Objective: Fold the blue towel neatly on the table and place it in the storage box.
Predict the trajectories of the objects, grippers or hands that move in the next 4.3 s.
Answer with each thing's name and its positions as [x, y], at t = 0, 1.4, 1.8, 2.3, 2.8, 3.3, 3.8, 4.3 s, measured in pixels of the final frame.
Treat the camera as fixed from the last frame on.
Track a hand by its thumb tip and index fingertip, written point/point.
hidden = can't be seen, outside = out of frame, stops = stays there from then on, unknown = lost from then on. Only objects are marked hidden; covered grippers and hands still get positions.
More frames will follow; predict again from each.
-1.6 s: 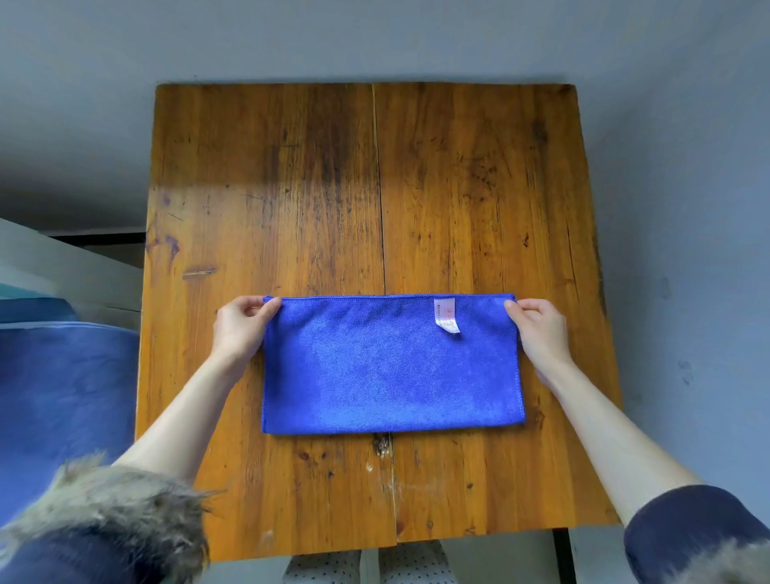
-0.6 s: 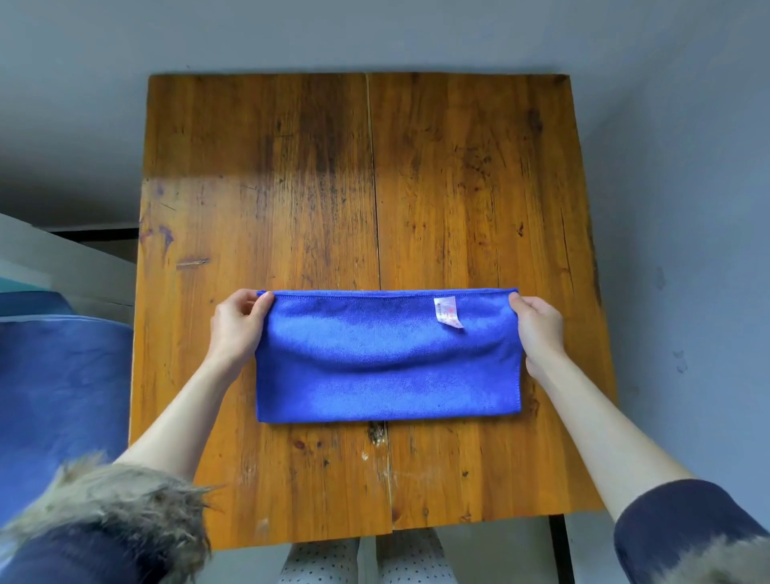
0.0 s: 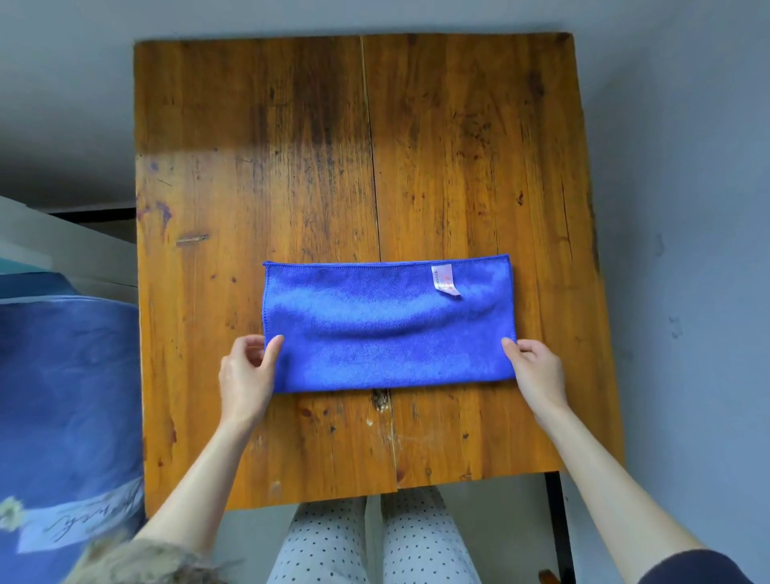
blue towel: [390, 325] [388, 327] [388, 327] [392, 325] [393, 323] [376, 313] [444, 308] [442, 314]
left hand: [278, 337]/[266, 341] [365, 348]/[359, 306] [366, 349]/[365, 309] [268, 324]/[256, 326] [279, 323]/[274, 326] [262, 295]/[249, 280] [465, 285]/[462, 278] [491, 309]/[488, 301]
right hand: [507, 337]/[508, 343] [394, 327]/[399, 293] [380, 333]/[396, 287] [369, 338]/[373, 307] [360, 322]/[377, 281] [361, 309]/[362, 281] [497, 328]/[486, 314] [508, 330]/[487, 340]

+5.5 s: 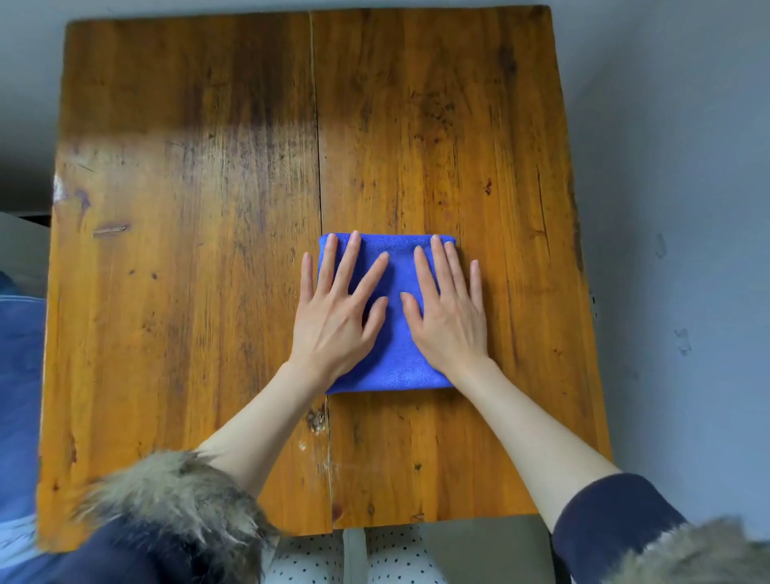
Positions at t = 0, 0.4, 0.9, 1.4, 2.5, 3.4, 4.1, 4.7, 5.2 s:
blue towel: [392, 313] [390, 313] [389, 314] [386, 345] outside outside outside outside outside
left hand: [380, 297]/[378, 257] [383, 299]/[378, 253] [335, 308]/[316, 283] [337, 350]/[322, 318] outside outside outside outside outside
right hand: [408, 295]/[421, 253] [408, 292]/[420, 250] [439, 304]/[453, 308] [433, 329]/[438, 330] outside outside outside outside outside

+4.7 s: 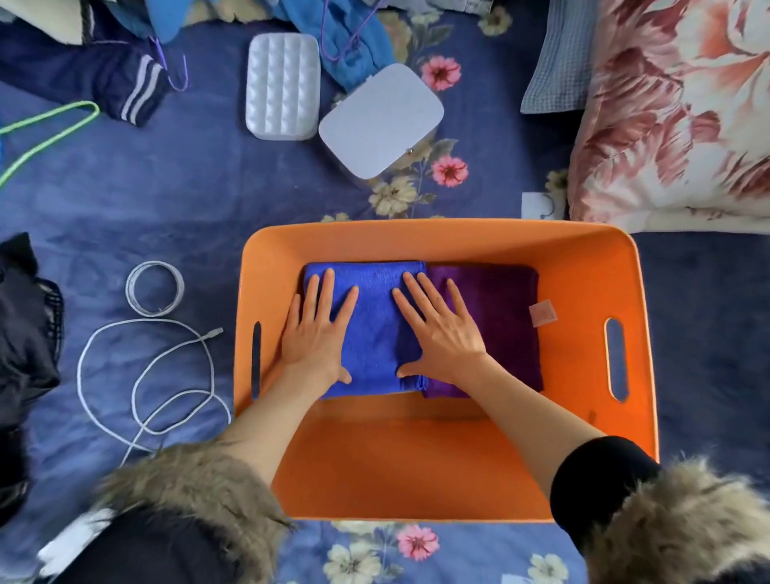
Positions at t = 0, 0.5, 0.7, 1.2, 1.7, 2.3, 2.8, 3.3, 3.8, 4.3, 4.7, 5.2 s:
left hand: [352, 372]/[350, 281] [392, 410]/[373, 332] [466, 537]/[433, 412] unknown
right hand: [397, 364]/[397, 283] [450, 403]/[490, 319] [562, 535]/[649, 430] unknown

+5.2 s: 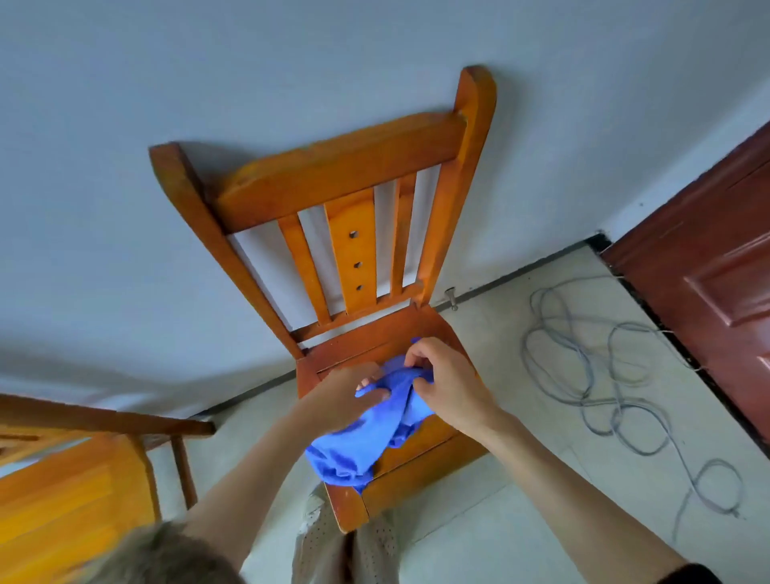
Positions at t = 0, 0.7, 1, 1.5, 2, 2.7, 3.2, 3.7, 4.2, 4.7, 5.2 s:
blue towel: [373, 421] outside hidden hidden hidden hidden hidden hidden hidden hidden hidden
right hand: [418, 374]/[404, 363] outside unknown

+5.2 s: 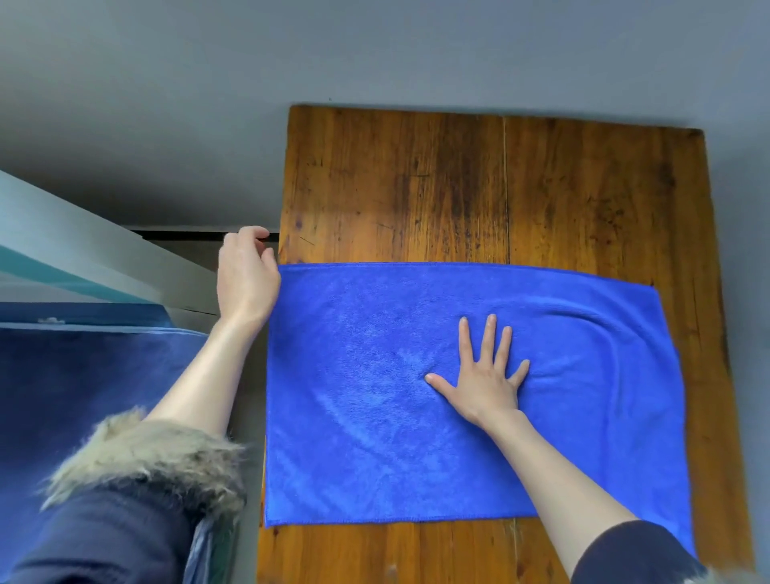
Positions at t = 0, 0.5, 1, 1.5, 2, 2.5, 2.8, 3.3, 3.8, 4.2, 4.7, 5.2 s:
blue towel: [472, 395] [473, 395] [473, 395] [483, 396] [514, 392] [529, 395] [546, 394] [559, 396] [524, 391] [529, 389] [497, 407] [419, 397]
left hand: [261, 247]/[262, 233] [364, 335]/[340, 268] [505, 391]/[504, 340] [580, 391]/[578, 334] [579, 390]/[577, 332] [632, 388]/[615, 334] [613, 402]/[610, 339] [607, 386]/[606, 347] [649, 347]/[620, 330] [633, 341]/[641, 344] [578, 301]/[592, 316] [341, 277]/[355, 279]
right hand: [425, 373]/[465, 318] [428, 372]/[465, 317] [644, 372]/[647, 356] [660, 357]/[662, 360] [728, 299]/[725, 293] [712, 340]/[745, 357] [758, 317]/[763, 329] [733, 337]/[747, 351] [704, 359]/[696, 359] [719, 421]/[731, 431] [629, 454]/[641, 465] [351, 444]/[361, 448]

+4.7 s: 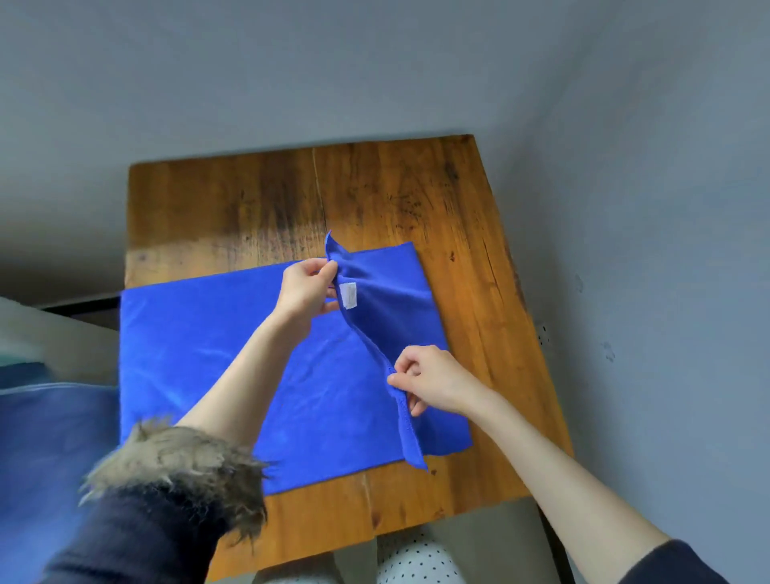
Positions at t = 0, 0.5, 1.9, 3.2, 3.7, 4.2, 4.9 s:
blue towel: [301, 367] [249, 377] [320, 418] [318, 404] [328, 409] [327, 411] [272, 351]
left hand: [333, 265]/[346, 274] [140, 282]/[154, 282] [324, 339]/[341, 320] [186, 323]/[186, 324] [205, 322]/[199, 324] [194, 321]/[193, 325] [64, 269]/[74, 274]
right hand: [391, 375]/[398, 380] [157, 418]/[160, 417] [396, 415]/[408, 439] [381, 267]/[377, 267] [372, 271]/[373, 272] [364, 280]/[368, 282] [407, 232]/[410, 236]

